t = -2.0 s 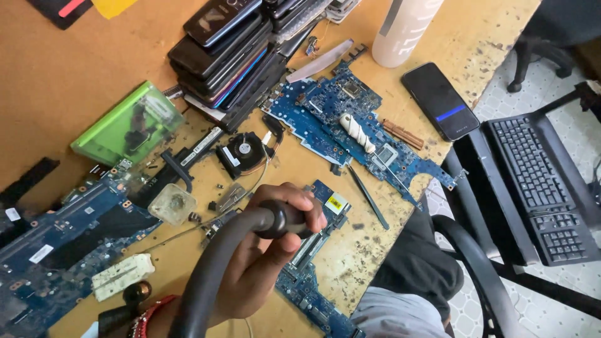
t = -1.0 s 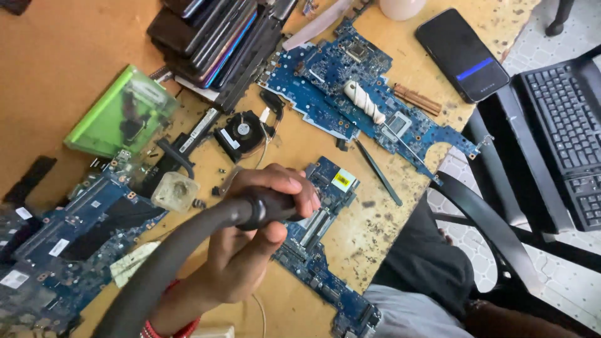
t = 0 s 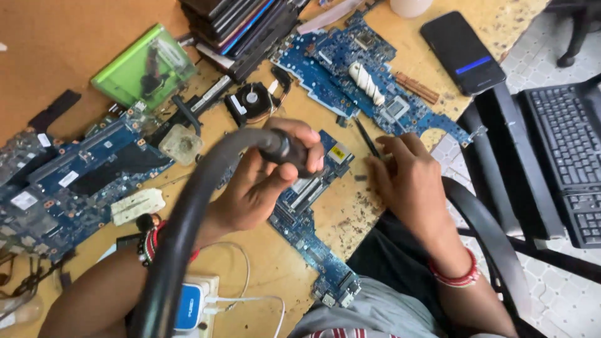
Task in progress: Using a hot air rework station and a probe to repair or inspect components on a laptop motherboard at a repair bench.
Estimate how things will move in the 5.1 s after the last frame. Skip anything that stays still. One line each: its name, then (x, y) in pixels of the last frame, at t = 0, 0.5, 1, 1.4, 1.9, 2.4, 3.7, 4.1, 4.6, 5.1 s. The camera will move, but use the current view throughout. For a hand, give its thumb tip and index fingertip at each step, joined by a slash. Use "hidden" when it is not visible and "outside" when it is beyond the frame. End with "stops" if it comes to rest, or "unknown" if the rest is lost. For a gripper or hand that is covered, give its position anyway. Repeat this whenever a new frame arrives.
black tweezers: (373, 147) (375, 150) (398, 159) (381, 177) (373, 187) (369, 183) stops
left hand: (291, 171)/(311, 147) (289, 178)/(314, 151) (284, 181)/(311, 150) (281, 171)/(306, 141) (289, 164)/(309, 137) stops
right hand: (371, 159)/(377, 144) (383, 159)/(387, 163) (394, 159)/(388, 156) (385, 185)/(377, 176) (367, 189)/(371, 187) (361, 186)/(367, 187) stops

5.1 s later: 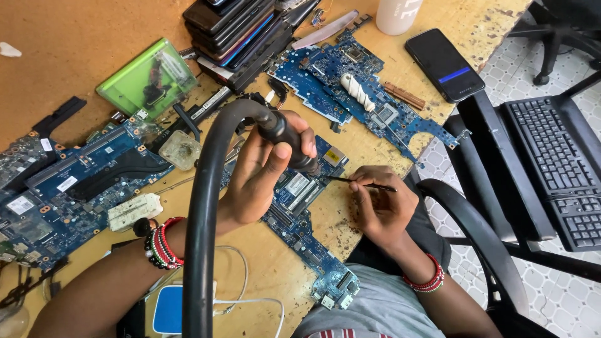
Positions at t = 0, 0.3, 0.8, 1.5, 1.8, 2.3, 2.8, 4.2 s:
black hot air gun handpiece with hose: (286, 138) (287, 135) (285, 132) (285, 125) (283, 127) (271, 128) (276, 135) (282, 144)
black tweezers: (360, 183) (364, 182) (373, 183) (375, 184) (377, 187) (376, 184) (364, 171) outside
black smartphone: (444, 66) (444, 66) (444, 66) (444, 66) (444, 66) (444, 66) (444, 66) (446, 53)
left hand: (286, 151)/(303, 131) (288, 146)/(305, 130) (290, 140)/(300, 130) (294, 133)/(305, 129) (292, 137)/(302, 133) (280, 143)/(294, 132) (285, 148)/(296, 135) (291, 157)/(299, 142)
right hand: (354, 183)/(358, 184) (358, 181)/(362, 184) (369, 182)/(371, 184) (373, 186)/(374, 187) (375, 190)/(375, 188) (381, 192)/(375, 188) (375, 192)/(368, 183) (435, 88)/outside

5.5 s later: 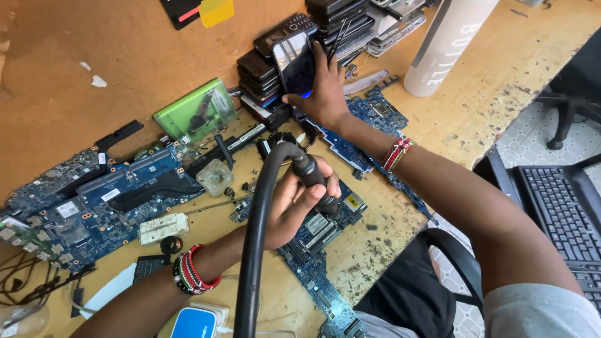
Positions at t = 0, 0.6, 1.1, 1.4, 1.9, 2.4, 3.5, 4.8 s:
black hot air gun handpiece with hose: (312, 178) (311, 174) (318, 168) (316, 164) (321, 171) (318, 170) (318, 174) (330, 181)
black tweezers: (334, 47) (383, 99) (453, 173) (452, 193) (401, 193) (398, 203) (397, 191) (441, 203)
left hand: (320, 190)/(330, 178) (319, 185)/(328, 176) (326, 178)/(331, 170) (325, 173)/(330, 165) (331, 177)/(334, 168) (329, 176)/(328, 165) (329, 183)/(328, 166) (342, 195)/(348, 182)
right hand: (283, 99)/(317, 41) (380, 102)/(376, 43) (444, 181)/(428, 139) (449, 195)/(430, 159) (399, 202)/(392, 194) (404, 210)/(396, 204) (403, 198)/(393, 191) (438, 215)/(424, 192)

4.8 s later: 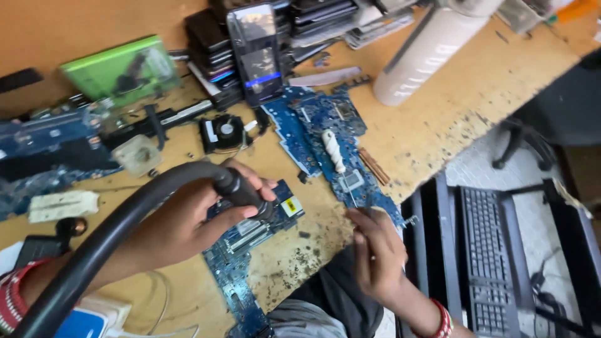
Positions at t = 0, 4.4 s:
black tweezers: (362, 228) (323, 187)
right hand: (356, 240)/(350, 213) (410, 333)/(400, 327)

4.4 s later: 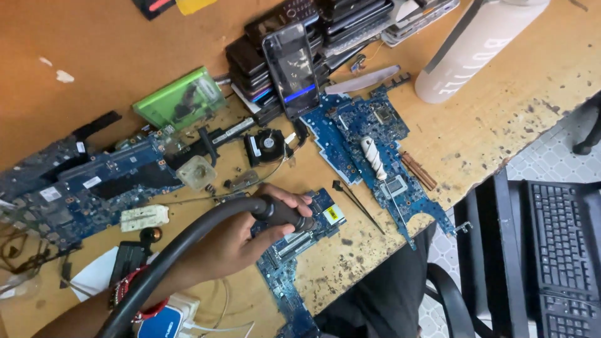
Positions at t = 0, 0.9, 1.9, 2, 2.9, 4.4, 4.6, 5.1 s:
black hot air gun handpiece with hose: (281, 213) (277, 212) (277, 205) (275, 204) (277, 218) (267, 216) (268, 214) (274, 208)
black tweezers: (362, 207) (362, 207) (359, 210) (358, 212) hidden hidden hidden (440, 171)
left hand: (290, 227)/(300, 211) (285, 224)/(296, 213) (285, 222)/(294, 209) (284, 221)/(293, 208) (285, 235)/(295, 224) (278, 233)/(285, 221) (279, 231)/(284, 217) (288, 228)/(290, 214)
right hand: outside (364, 305)/(357, 301) (358, 221)/(363, 206) (362, 220)/(364, 205) (374, 168)/(364, 155) (324, 77)/(286, 57) (301, 80)/(280, 58) (428, 162)/(424, 144)

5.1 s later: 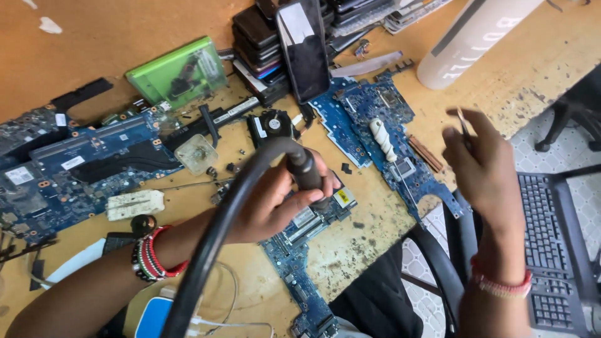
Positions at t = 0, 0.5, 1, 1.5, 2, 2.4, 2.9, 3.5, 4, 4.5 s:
black hot air gun handpiece with hose: (306, 173) (312, 177) (308, 170) (315, 170) (313, 166) (317, 177) (324, 178) (322, 184) (323, 186) (328, 188)
black tweezers: (467, 136) (409, 204) (407, 214) (389, 230) (399, 225) (387, 216) (379, 183) (381, 192) stops
left hand: (322, 194)/(325, 178) (321, 196)/(329, 181) (319, 188)/(324, 173) (325, 189)/(332, 175) (330, 190)/(333, 174) (334, 194)/(339, 173) (343, 196)/(341, 178) (341, 201)/(338, 182) (344, 204)/(339, 185) (348, 205)/(345, 188)
right hand: (451, 130)/(443, 115) (407, 218)/(414, 196) (394, 215)/(408, 199) (378, 229)/(381, 224) (395, 228)/(395, 219) (386, 220)/(386, 212) (377, 187)/(375, 180) (375, 196)/(376, 189) (379, 198)/(380, 193) (377, 197)/(377, 190)

